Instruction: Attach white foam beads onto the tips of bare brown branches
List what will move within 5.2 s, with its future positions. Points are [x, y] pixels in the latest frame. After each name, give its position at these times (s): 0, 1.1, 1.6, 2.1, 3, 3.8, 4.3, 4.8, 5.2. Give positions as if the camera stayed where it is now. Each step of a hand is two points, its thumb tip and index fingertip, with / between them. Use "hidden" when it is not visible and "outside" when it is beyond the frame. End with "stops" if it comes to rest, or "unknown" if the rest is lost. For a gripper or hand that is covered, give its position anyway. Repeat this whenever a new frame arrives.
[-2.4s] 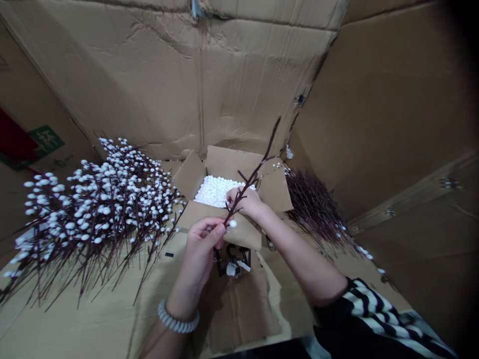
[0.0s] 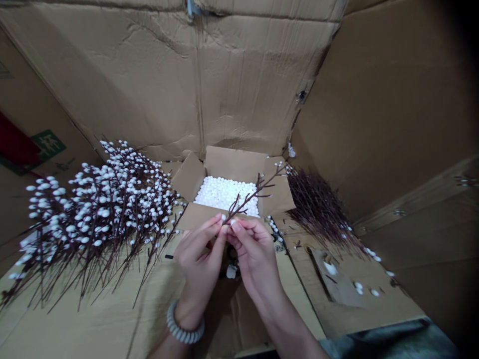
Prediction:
brown branch with side twigs: [245, 201] [227, 191] [269, 210] [269, 193] [276, 196] [252, 197] [249, 201] stops
white foam bead: [223, 217] [214, 221] [257, 214] hidden hidden hidden hidden hidden hidden
white foam bead: [233, 221] [229, 229] [264, 222] [264, 210] [272, 211] [254, 224] [253, 227] stops
left hand: [222, 231]/[227, 225] [222, 224]/[226, 230] [254, 241]/[257, 235] [229, 193]/[233, 190] [233, 204]/[230, 200] [244, 200]/[236, 194] [243, 207]/[238, 200] [244, 211]/[240, 203] [242, 212]/[240, 204]
right hand: [233, 224]/[237, 225] [229, 212]/[210, 213] [275, 214]/[262, 213] [268, 198]/[266, 201] [277, 196]/[271, 208] [250, 206]/[248, 220] [246, 210]/[247, 224] [245, 212]/[246, 226] [244, 213]/[244, 228]

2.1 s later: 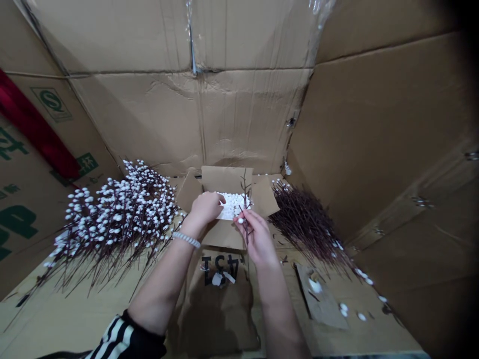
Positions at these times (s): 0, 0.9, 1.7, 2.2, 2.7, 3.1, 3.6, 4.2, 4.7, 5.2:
brown branch with side twigs: [245, 206] [250, 210] [231, 209] [230, 213] stops
white foam bead: [240, 220] [247, 222] [231, 232] [231, 235] [231, 236] [230, 236] [227, 235] stops
left hand: [220, 206]/[224, 204] [225, 216]/[223, 212] [223, 211]/[221, 206] [223, 217]/[221, 211] [224, 220]/[222, 214] [221, 221]/[222, 215] stops
right hand: [243, 210]/[243, 213] [249, 209]/[247, 220] [228, 216]/[227, 228] [227, 220]/[226, 232] [225, 222]/[226, 234] [225, 222]/[223, 235] stops

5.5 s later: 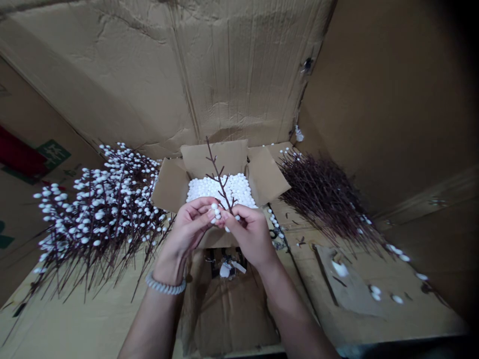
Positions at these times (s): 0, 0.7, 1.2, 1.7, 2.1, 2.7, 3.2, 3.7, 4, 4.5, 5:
white foam bead: [217, 211] [218, 210] [217, 210] [217, 207] [218, 206] [216, 201] [217, 204] [217, 207] [218, 207] [219, 209] [220, 211]
left hand: [220, 213]/[218, 205] [218, 210]/[216, 202] [220, 211]/[217, 203] [217, 207]/[215, 200] [217, 206]/[214, 198] [215, 205]/[212, 197] [215, 206]/[214, 198] [221, 210]/[220, 202] [222, 211]/[222, 203] stops
right hand: [222, 213]/[224, 229] [223, 211]/[222, 227] [223, 211]/[223, 227] [220, 211]/[226, 207] [218, 213]/[225, 199] [230, 204]/[233, 198] [228, 203]/[231, 207] [227, 206]/[229, 209] [226, 206]/[230, 210] [224, 209]/[228, 213] [223, 210]/[228, 214]

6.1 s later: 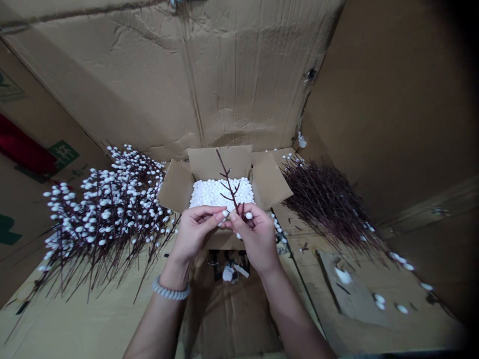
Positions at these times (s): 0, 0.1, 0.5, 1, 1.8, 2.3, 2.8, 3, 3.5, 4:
brown branch with side twigs: [235, 203] [235, 204] [234, 204] [234, 205] [229, 205] [226, 206] [230, 205] [224, 207] stops
white foam bead: [225, 213] [225, 214] [225, 214] [226, 215] [222, 219] [220, 224] [224, 222] [219, 225] stops
left hand: [226, 215]/[225, 209] [227, 215]/[226, 210] [228, 216]/[226, 212] [228, 216]/[226, 211] [218, 212]/[212, 207] [219, 214]/[213, 210] [213, 211]/[206, 206] [218, 213]/[210, 208] [218, 214]/[212, 210] [219, 214]/[215, 211]
right hand: [229, 211]/[233, 216] [228, 211]/[234, 217] [229, 212]/[234, 217] [228, 212]/[233, 218] [226, 214]/[231, 219] [224, 217]/[228, 223] [226, 215]/[231, 222] [222, 218]/[227, 224] stops

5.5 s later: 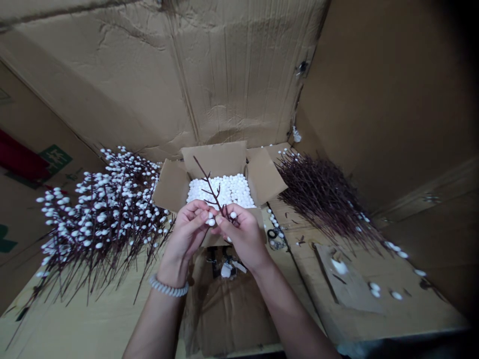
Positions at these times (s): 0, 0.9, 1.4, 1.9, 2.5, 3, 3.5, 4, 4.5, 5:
right hand: [214, 215]/[219, 221] [215, 214]/[220, 221] [215, 214]/[220, 220] [215, 214]/[218, 219] [215, 217]/[218, 222] [214, 217]/[219, 225] [216, 216]/[221, 225] [218, 215]/[225, 200] [219, 216]/[214, 207] [221, 217]/[214, 211]

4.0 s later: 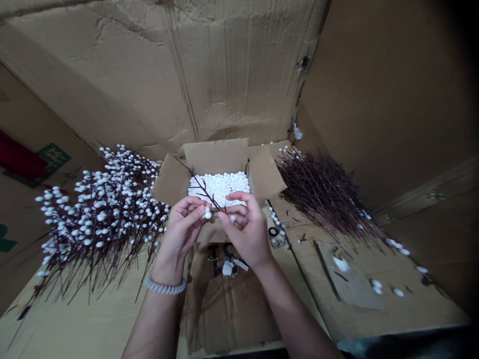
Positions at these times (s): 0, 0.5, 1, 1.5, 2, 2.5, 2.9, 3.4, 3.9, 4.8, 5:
white foam bead: [208, 215] [211, 218] [212, 218] [220, 216] [217, 217] [216, 228] [216, 227] [216, 226] stops
left hand: [208, 208]/[202, 205] [211, 211]/[204, 205] [211, 211]/[205, 208] [202, 204]/[198, 201] [206, 201]/[196, 200] [210, 203]/[201, 201] [212, 204]/[204, 204] [214, 204]/[205, 204] stops
right hand: [219, 213]/[226, 197] [220, 214]/[216, 205] [222, 214]/[215, 208] [225, 214]/[218, 208] [220, 209]/[219, 211] [215, 212]/[214, 218] [216, 212]/[216, 220] [217, 211]/[216, 219] stops

